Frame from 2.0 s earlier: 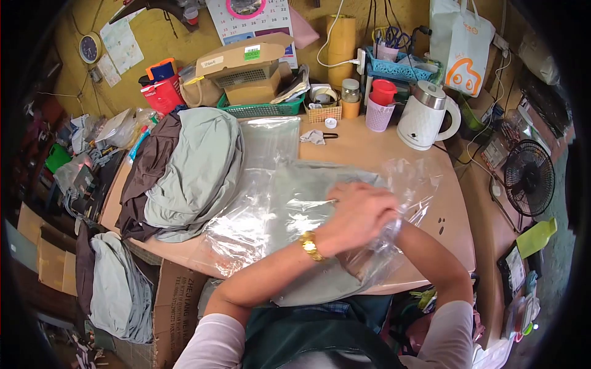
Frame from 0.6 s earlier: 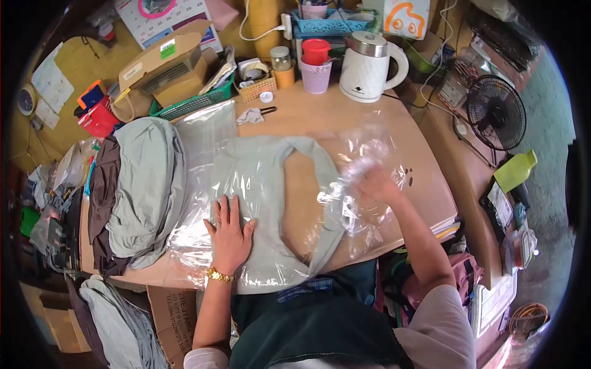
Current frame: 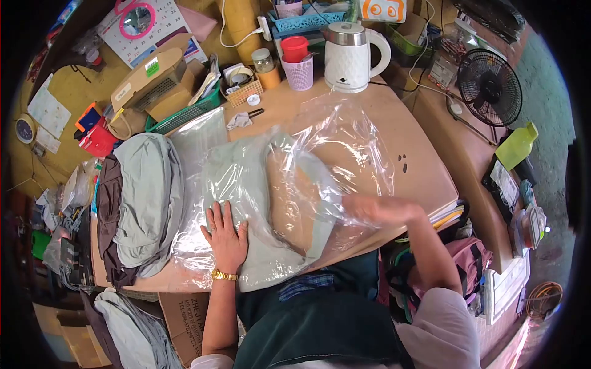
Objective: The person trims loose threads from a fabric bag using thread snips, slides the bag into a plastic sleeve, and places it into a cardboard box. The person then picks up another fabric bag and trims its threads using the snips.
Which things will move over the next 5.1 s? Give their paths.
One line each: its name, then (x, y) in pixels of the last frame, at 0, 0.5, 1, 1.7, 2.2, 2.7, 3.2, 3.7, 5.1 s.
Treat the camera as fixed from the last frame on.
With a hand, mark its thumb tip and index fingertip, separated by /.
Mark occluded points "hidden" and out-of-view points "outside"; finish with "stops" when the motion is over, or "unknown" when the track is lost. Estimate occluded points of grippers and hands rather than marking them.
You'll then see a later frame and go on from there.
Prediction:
folded pale green fabric bag: (259, 208) (264, 187) (256, 217) (164, 285) (197, 187) (220, 237) (230, 250) (221, 254) (198, 257)
clear plastic sleeve: (295, 194) (316, 185) (299, 200) (293, 185) (248, 124) (265, 229) (236, 227) (233, 232) (234, 271)
left hand: (244, 223)/(225, 203) (243, 224)/(227, 204) (217, 222)/(207, 201) (192, 266)/(188, 247) (208, 229)/(222, 204) (254, 216)/(236, 188) (135, 179)/(138, 168) (120, 217)/(111, 199) (264, 195)/(236, 131)
right hand: (362, 185)/(345, 191) (264, 277)/(249, 237) (387, 164)/(412, 150) outside unknown

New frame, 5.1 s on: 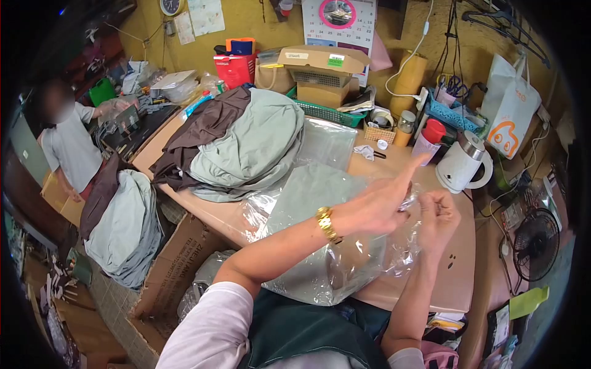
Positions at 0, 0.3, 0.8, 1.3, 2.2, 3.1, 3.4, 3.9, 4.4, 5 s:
folded pale green fabric bag: (314, 217) (314, 215) (324, 226) (329, 228) (331, 227) (326, 226) (330, 225) (330, 226) (338, 225) (329, 229)
clear plastic sleeve: (337, 244) (337, 241) (344, 244) (346, 242) (348, 238) (341, 232) (344, 230) (343, 231) (351, 229) (341, 237)
left hand: (405, 209)/(419, 165) (386, 228)/(388, 232) (379, 219)/(395, 213) (383, 228)/(383, 226) (365, 240)/(363, 235) (378, 233)/(380, 228) (379, 246)/(384, 239) (378, 247)/(380, 239) (392, 250)/(398, 243) (395, 238)/(401, 219)
right hand: (421, 192)/(424, 198) (438, 201)/(442, 199) (418, 199)/(390, 198) (399, 217)/(408, 201) (410, 227)/(412, 236) (389, 248)/(391, 247) (389, 236)/(392, 242) (392, 246)/(392, 245) (401, 244)/(394, 247) (416, 237)/(415, 229)

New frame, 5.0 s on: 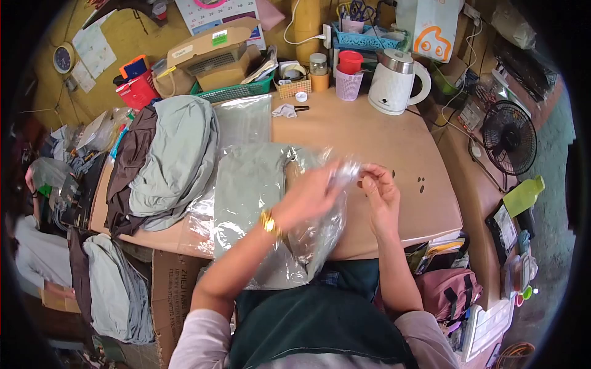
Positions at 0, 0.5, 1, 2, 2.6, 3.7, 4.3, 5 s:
folded pale green fabric bag: (266, 210) (334, 170) (392, 183) (371, 182) hidden (361, 190) (358, 190) (282, 208)
clear plastic sleeve: (282, 212) (292, 157) (355, 189) (332, 180) hidden (324, 186) (312, 188) (231, 233)
left hand: (340, 190)/(339, 167) (170, 77)/(178, 75) (277, 164)/(277, 164) (273, 182)/(274, 188) (258, 187)/(262, 191) (219, 136)/(220, 134) (218, 175)/(189, 169) (158, 240)/(160, 237)
right hand: (362, 181)/(359, 172) (390, 174)/(391, 147) (367, 162)/(377, 141) (353, 156)/(365, 137) unknown

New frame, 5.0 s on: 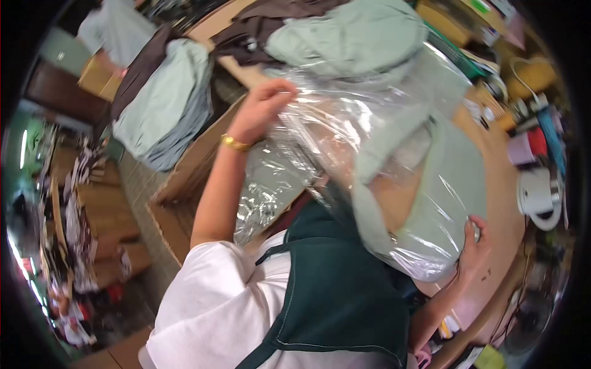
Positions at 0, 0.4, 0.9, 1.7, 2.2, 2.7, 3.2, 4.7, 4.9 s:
folded pale green fabric bag: (429, 189) (260, 165) (258, 181) (274, 176) stops
clear plastic sleeve: (383, 166) (240, 176) (246, 189) (267, 189) stops
brown and pale green fabric bag: (332, 37) (332, 37) (332, 37) (332, 37) (348, 16) (407, 192) (423, 215) (423, 204) (422, 200)
black thread snips: (486, 124) (486, 124) (486, 124) (486, 124) (484, 127) (532, 205) (468, 230) (479, 214) (479, 212)
left hand: (291, 96)/(295, 94) (186, 214)/(186, 203) (216, 224)/(216, 216) (344, 74)/(352, 53) (372, 10)/(368, 10) (410, 237)/(433, 209) (398, 258)/(413, 246) (341, 119)/(327, 132) (349, 137)/(350, 120)
right hand: (466, 226)/(471, 216) (275, 152)/(263, 142) (277, 182)/(271, 170) (492, 175)/(494, 170) (491, 139)/(491, 133) (523, 218)/(527, 204) (466, 238)/(475, 231) (477, 217)/(482, 217) (476, 218)/(481, 214)

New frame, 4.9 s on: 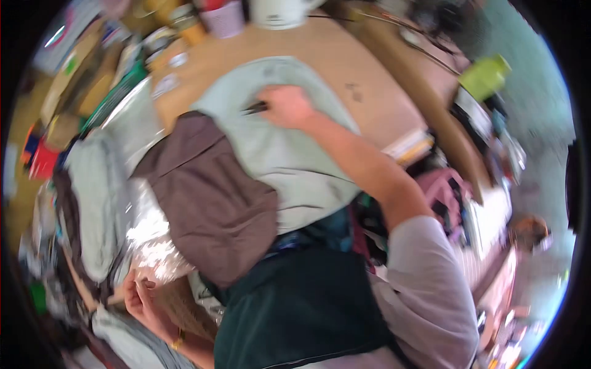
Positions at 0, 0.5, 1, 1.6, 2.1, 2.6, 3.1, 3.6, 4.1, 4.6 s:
brown and pale green fabric bag: (245, 166) (244, 168) (263, 161) (280, 160) (280, 164) (281, 162) (273, 164) (261, 161) (258, 164) (260, 175)
black thread snips: (257, 108) (257, 106) (266, 97) (267, 96) (269, 97) (270, 97) (262, 101) (263, 101) (262, 113) (223, 175)
left hand: (140, 283)/(133, 271) (267, 352)/(282, 353) outside/(259, 353) (236, 368)/(250, 356) outside/(263, 361) outside/(264, 363) (252, 362)/(280, 320) outside/(272, 351) outside/(274, 356) unknown
right hand: (264, 112)/(261, 104) (263, 111)/(262, 103) (264, 102)/(265, 91) (262, 97)/(272, 90) (262, 98)/(272, 91) (262, 98)/(272, 91) (258, 100)/(268, 91) (265, 105)/(267, 95) (269, 114)/(271, 107) (229, 170)/(231, 165)

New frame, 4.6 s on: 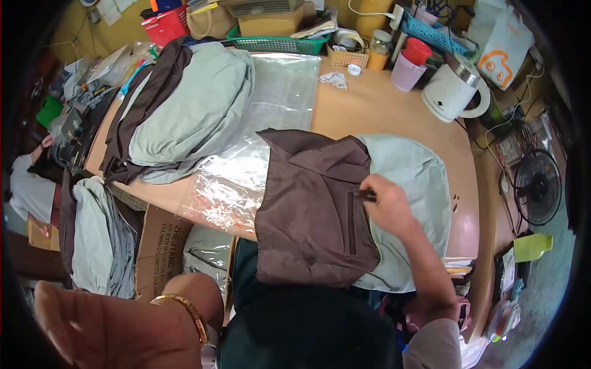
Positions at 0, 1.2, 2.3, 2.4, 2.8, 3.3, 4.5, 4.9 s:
brown and pale green fabric bag: (356, 210) (351, 217) (360, 236) (360, 237) (359, 224) (356, 216) (403, 187) (397, 182)
black thread snips: (366, 195) (371, 154) (337, 150) (337, 151) (378, 156) (377, 148) (363, 143) (365, 141)
left hand: outside (224, 108)/(237, 111) (304, 139)/(311, 150) (308, 142)/(313, 152) (266, 125)/(276, 127) (309, 146)/(298, 161) (326, 221)/(312, 239) (307, 220)/(301, 203)
right hand: (364, 193)/(369, 191) (343, 150)/(349, 158) (349, 171)/(357, 148) (351, 169)/(356, 147) (355, 152)/(360, 151) (369, 139)/(374, 138) (363, 149)/(371, 138) (362, 143)/(367, 136)

